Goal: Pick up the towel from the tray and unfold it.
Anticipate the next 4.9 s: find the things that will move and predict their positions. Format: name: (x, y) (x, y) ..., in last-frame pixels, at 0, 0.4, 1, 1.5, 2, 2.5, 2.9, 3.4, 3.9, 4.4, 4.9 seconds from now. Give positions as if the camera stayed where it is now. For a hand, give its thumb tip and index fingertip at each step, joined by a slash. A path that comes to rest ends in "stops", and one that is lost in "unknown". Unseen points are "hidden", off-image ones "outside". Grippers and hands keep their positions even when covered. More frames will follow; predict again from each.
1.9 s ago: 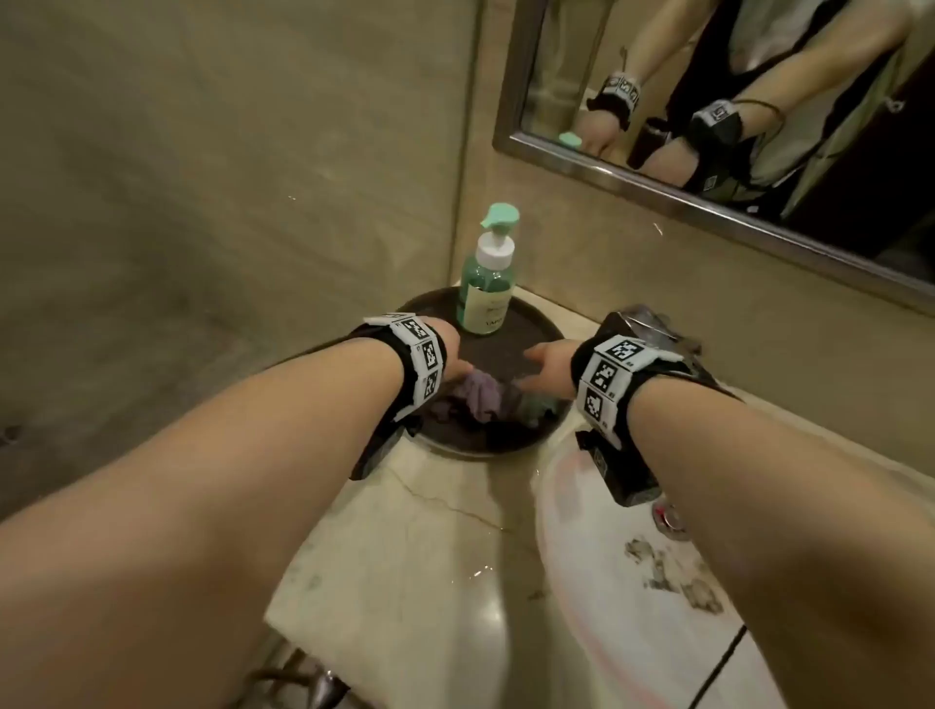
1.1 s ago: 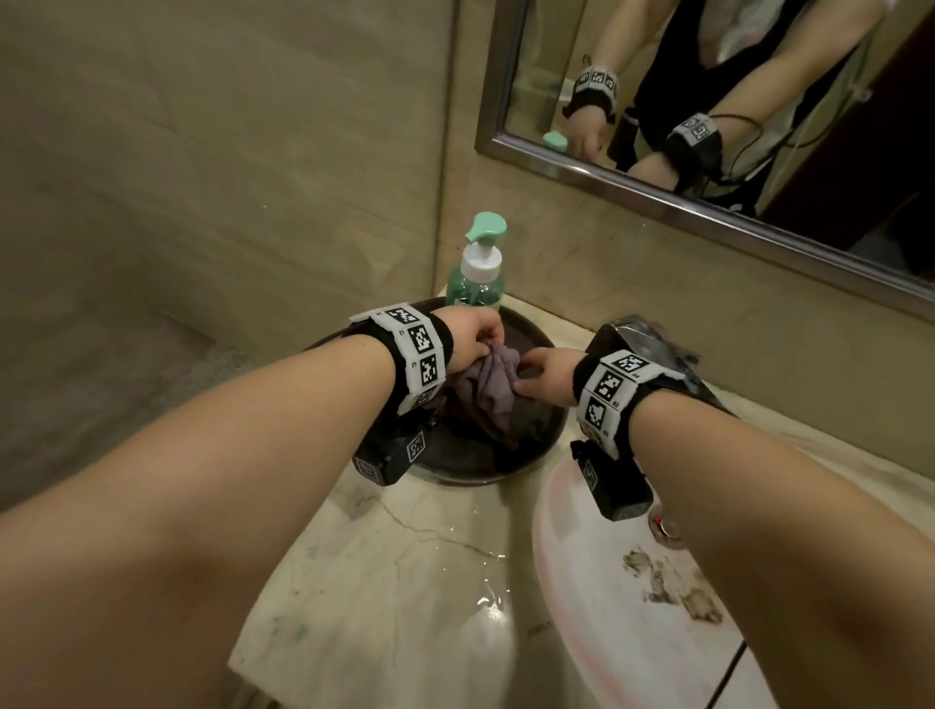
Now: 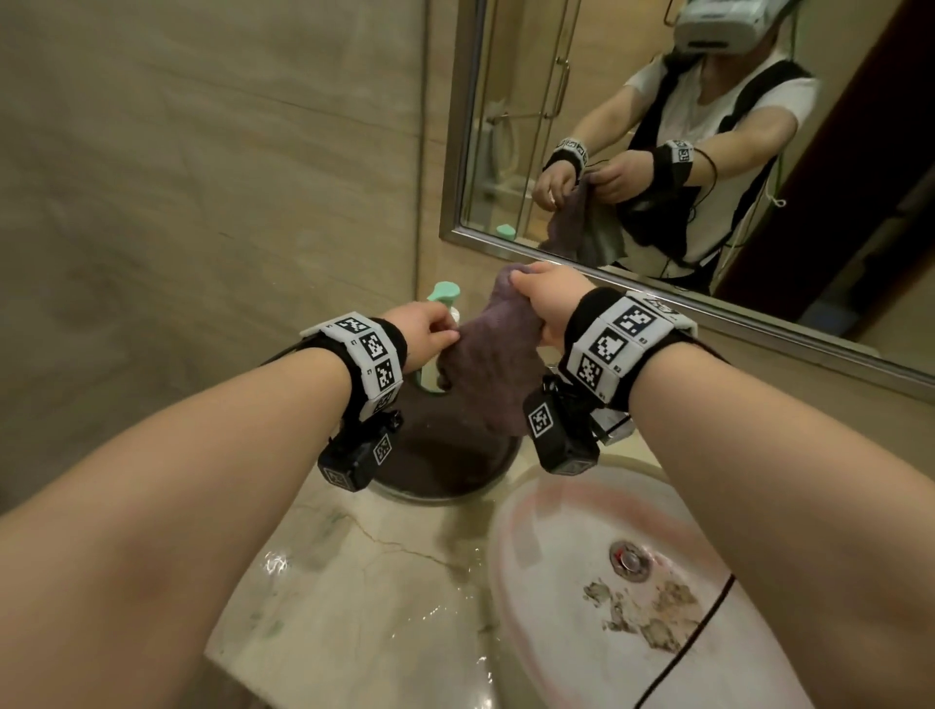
purple towel: (492, 355) (494, 371) (491, 376) (495, 390) (480, 390) (477, 381) (462, 362) (471, 351) (474, 353) (478, 360) (452, 346)
left hand: (458, 330)/(450, 332) (469, 390)/(459, 359) (455, 368)/(442, 354) (460, 366)/(440, 360) (461, 381)/(449, 350) (446, 341)/(437, 332) (427, 311)/(430, 300) (430, 291)/(415, 299) (432, 327)/(418, 309) (430, 321)/(420, 316) (456, 309)/(453, 321)
right hand: (502, 271)/(498, 275) (496, 315)/(502, 244) (516, 358)/(552, 265) (512, 344)/(526, 316) (520, 349)/(523, 339) (533, 328)/(532, 329) (491, 345)/(520, 329) (548, 330)/(518, 313) (514, 338)/(529, 314) (514, 329)/(543, 333) (485, 325)/(471, 336)

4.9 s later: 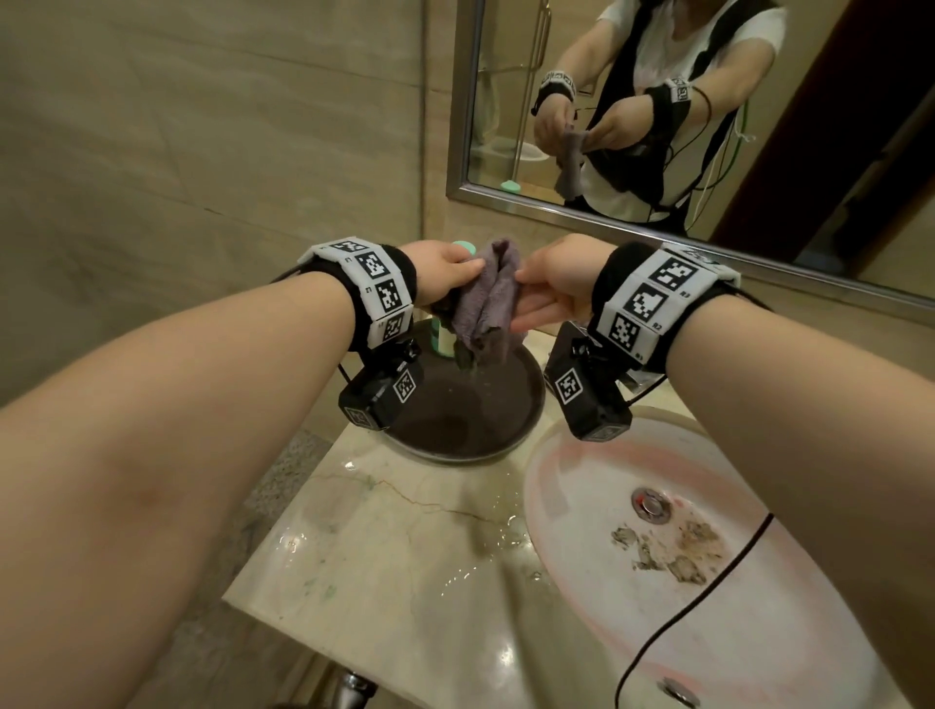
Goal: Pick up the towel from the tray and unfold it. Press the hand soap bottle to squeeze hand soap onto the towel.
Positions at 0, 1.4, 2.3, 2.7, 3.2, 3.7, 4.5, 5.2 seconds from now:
purple towel: (486, 303) (433, 294) (445, 291) (445, 293) (440, 295) (425, 301) (413, 286) (422, 283)
left hand: (487, 264)/(481, 279) (409, 281)/(409, 278) (417, 252)/(423, 279) (413, 262)/(426, 277) (410, 268)/(419, 274) (389, 272)/(406, 270) (379, 265)/(426, 270) (386, 263)/(431, 261)
right hand: (520, 278)/(502, 292) (492, 263)/(455, 230) (480, 267)/(455, 236) (488, 263)/(459, 234) (485, 265)/(456, 236) (478, 245)/(475, 219) (490, 269)/(462, 225) (489, 275)/(456, 247)

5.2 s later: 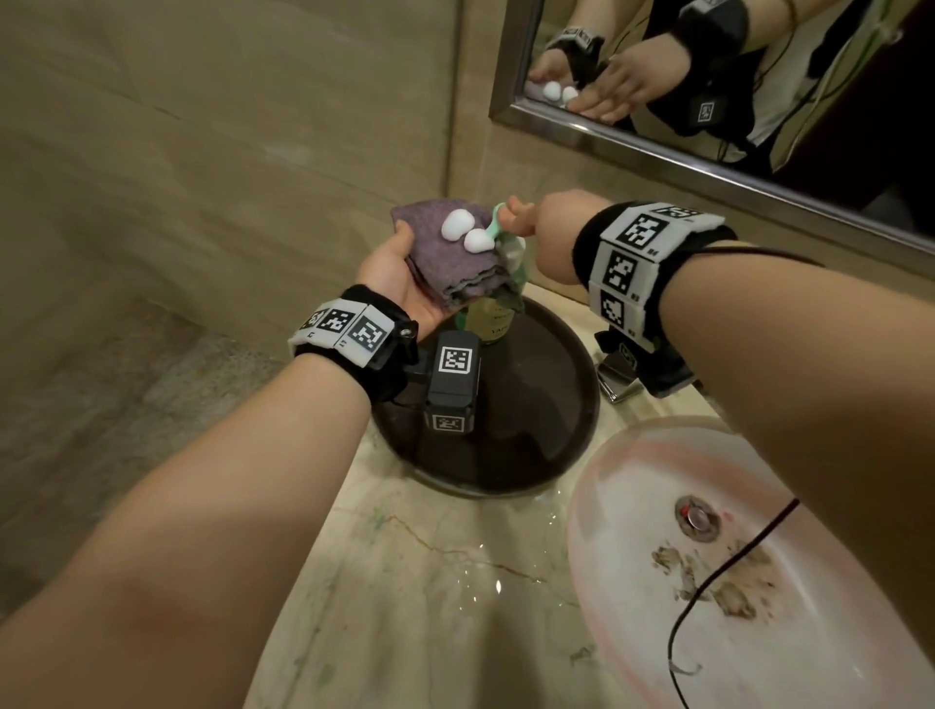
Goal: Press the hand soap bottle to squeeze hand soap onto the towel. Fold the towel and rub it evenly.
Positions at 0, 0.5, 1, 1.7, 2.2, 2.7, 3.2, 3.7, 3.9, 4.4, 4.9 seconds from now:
purple towel: (453, 256) (446, 286) (521, 321) (533, 312) (534, 309) (540, 269) (559, 282) (555, 294) (540, 301) (522, 359) (470, 483)
left hand: (402, 222)/(468, 225) (386, 246)/(450, 255) (465, 279)/(529, 297) (531, 275)/(584, 291) (517, 273)/(583, 288) (512, 233)/(580, 245) (532, 252)/(587, 259) (492, 251)/(558, 257) (516, 263)/(581, 284) (505, 321)/(566, 333) (395, 437)/(444, 416)
right hand: (553, 251)/(504, 201) (554, 226)/(543, 197) (569, 266)/(577, 280) (537, 277)/(544, 288) (550, 296)/(552, 304) (569, 275)/(558, 281) (594, 271)/(584, 276) (622, 269)/(614, 276) (553, 303)/(557, 314) (545, 341)/(554, 351) (577, 444)/(569, 457)

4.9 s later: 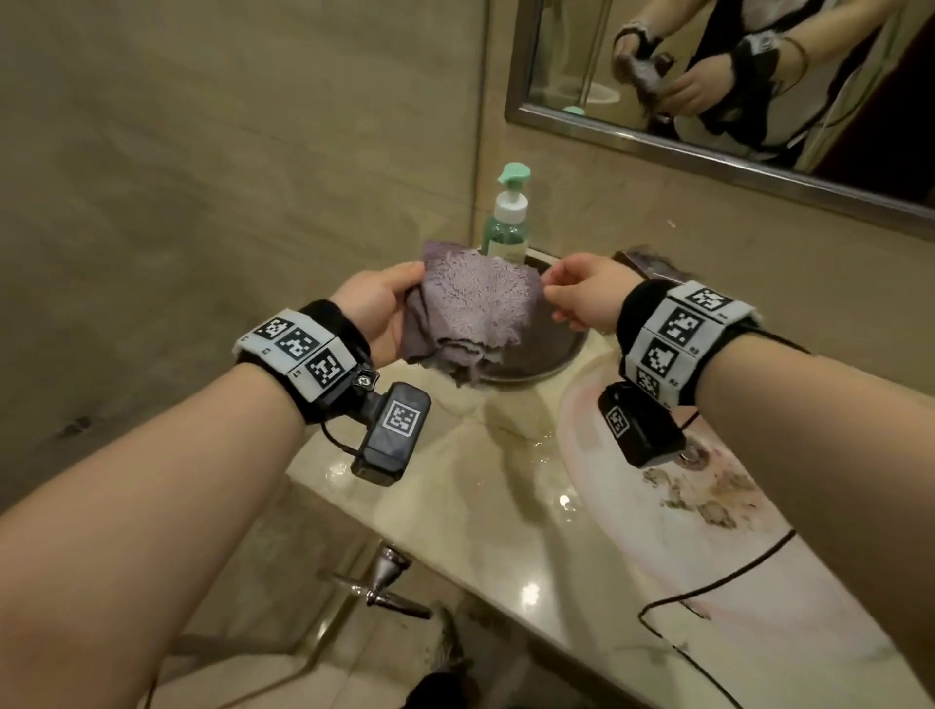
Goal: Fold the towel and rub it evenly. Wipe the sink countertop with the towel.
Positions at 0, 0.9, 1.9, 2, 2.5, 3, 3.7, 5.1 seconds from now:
purple towel: (472, 310) (397, 328) (410, 386) (416, 386) (407, 399) (360, 450) (419, 443) (406, 383)
left hand: (426, 267)/(458, 274) (338, 296)/(385, 297) (390, 388)/(390, 340) (397, 390)/(402, 344) (393, 401)/(400, 359) (348, 455)/(349, 407) (411, 449)/(404, 401) (398, 386)/(403, 340)
right hand: (540, 283)/(535, 291) (394, 294)/(392, 282) (423, 385)/(424, 349) (415, 393)/(418, 356) (407, 412)/(406, 373) (362, 469)/(356, 421) (421, 460)/(423, 417) (404, 397)/(416, 360)

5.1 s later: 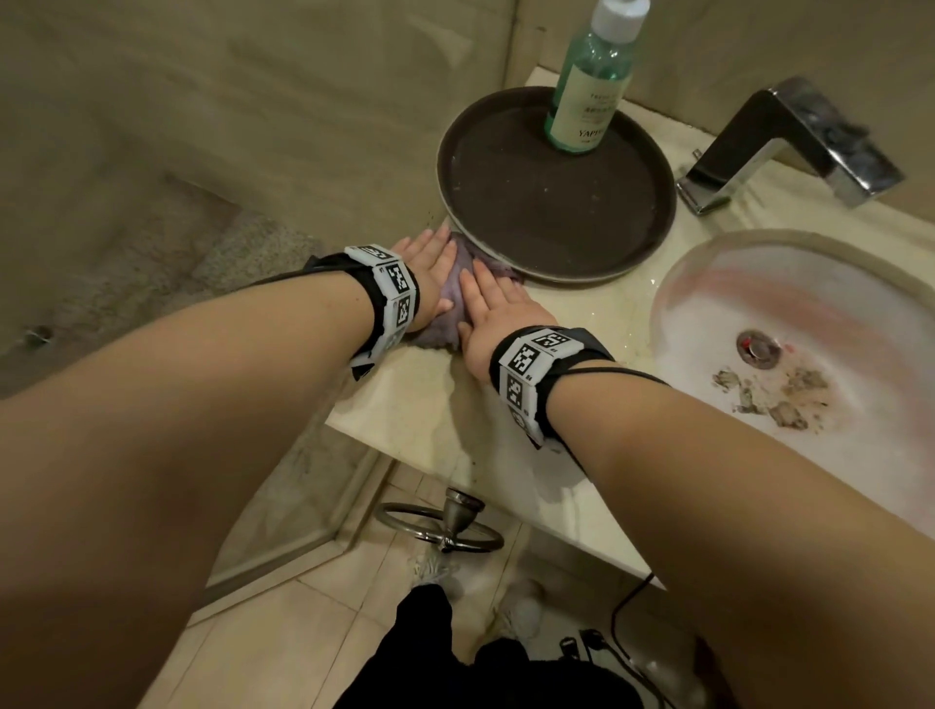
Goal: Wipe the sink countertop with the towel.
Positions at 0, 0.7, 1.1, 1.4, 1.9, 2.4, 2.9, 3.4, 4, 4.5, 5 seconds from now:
purple towel: (457, 297) (463, 394) (463, 433) (456, 437) (383, 401) (727, 361) outside outside (851, 216) (835, 213) (870, 225)
left hand: (447, 302)/(444, 236) (457, 407)/(438, 338) (456, 449)/(440, 377) (444, 448)/(433, 380) (362, 407)/(357, 359) (742, 327)/(694, 321) outside outside (839, 229)/(823, 188) (837, 239)/(812, 189) (862, 249)/(858, 188)
right hand: (461, 317)/(467, 264) (472, 425)/(466, 359) (470, 475)/(465, 399) (460, 478)/(460, 401) (391, 423)/(387, 368) (769, 357)/(740, 347) outside outside (872, 226)/(847, 201) (848, 236)/(834, 187) (885, 235)/(867, 200)

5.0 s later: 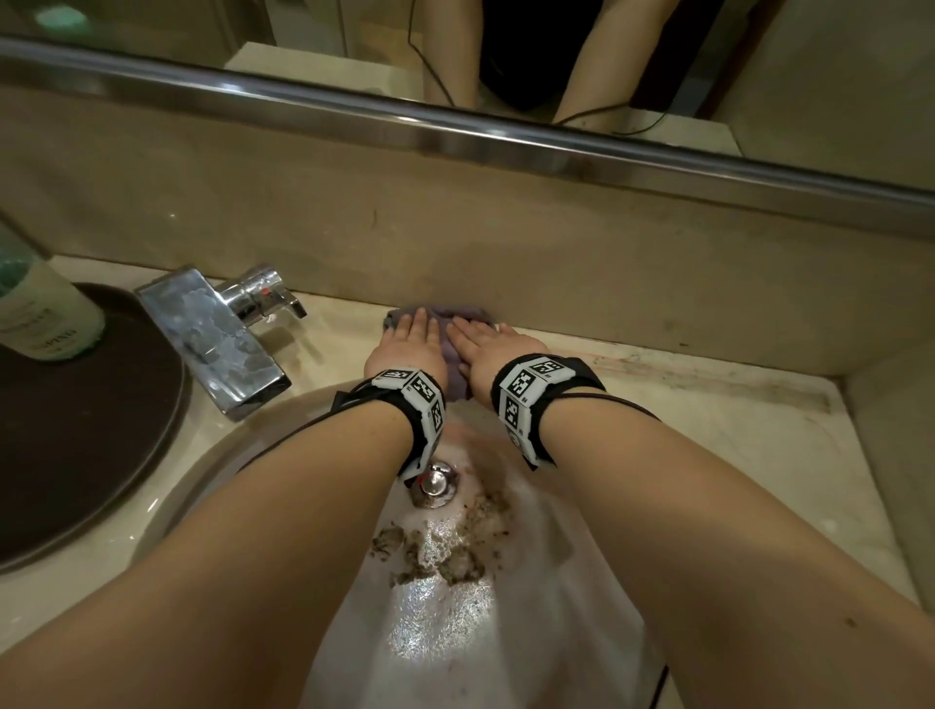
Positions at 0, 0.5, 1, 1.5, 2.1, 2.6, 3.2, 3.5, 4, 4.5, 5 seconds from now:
purple towel: (449, 348) (500, 358) (561, 368) (605, 376) (650, 381) (707, 389) (783, 395) (806, 395) (807, 406) (820, 436) (830, 468)
left hand: (439, 379)/(429, 311) (487, 373)/(486, 317) (559, 386)/(548, 327) (601, 387)/(597, 334) (654, 398)/(643, 343) (720, 409)/(700, 354) (789, 414)/(770, 368) (807, 425)/(797, 373) (811, 427)/(800, 380) (818, 469)/(808, 409) (830, 492)/(821, 437)
right hand: (458, 358)/(449, 318) (512, 367)/(506, 328) (576, 378)/(566, 335) (623, 383)/(610, 342) (669, 393)/(657, 351) (721, 407)/(713, 360) (783, 427)/(787, 371) (793, 415)/(809, 379) (796, 433)/(817, 388) (811, 472)/(827, 419) (820, 507)/(838, 448)

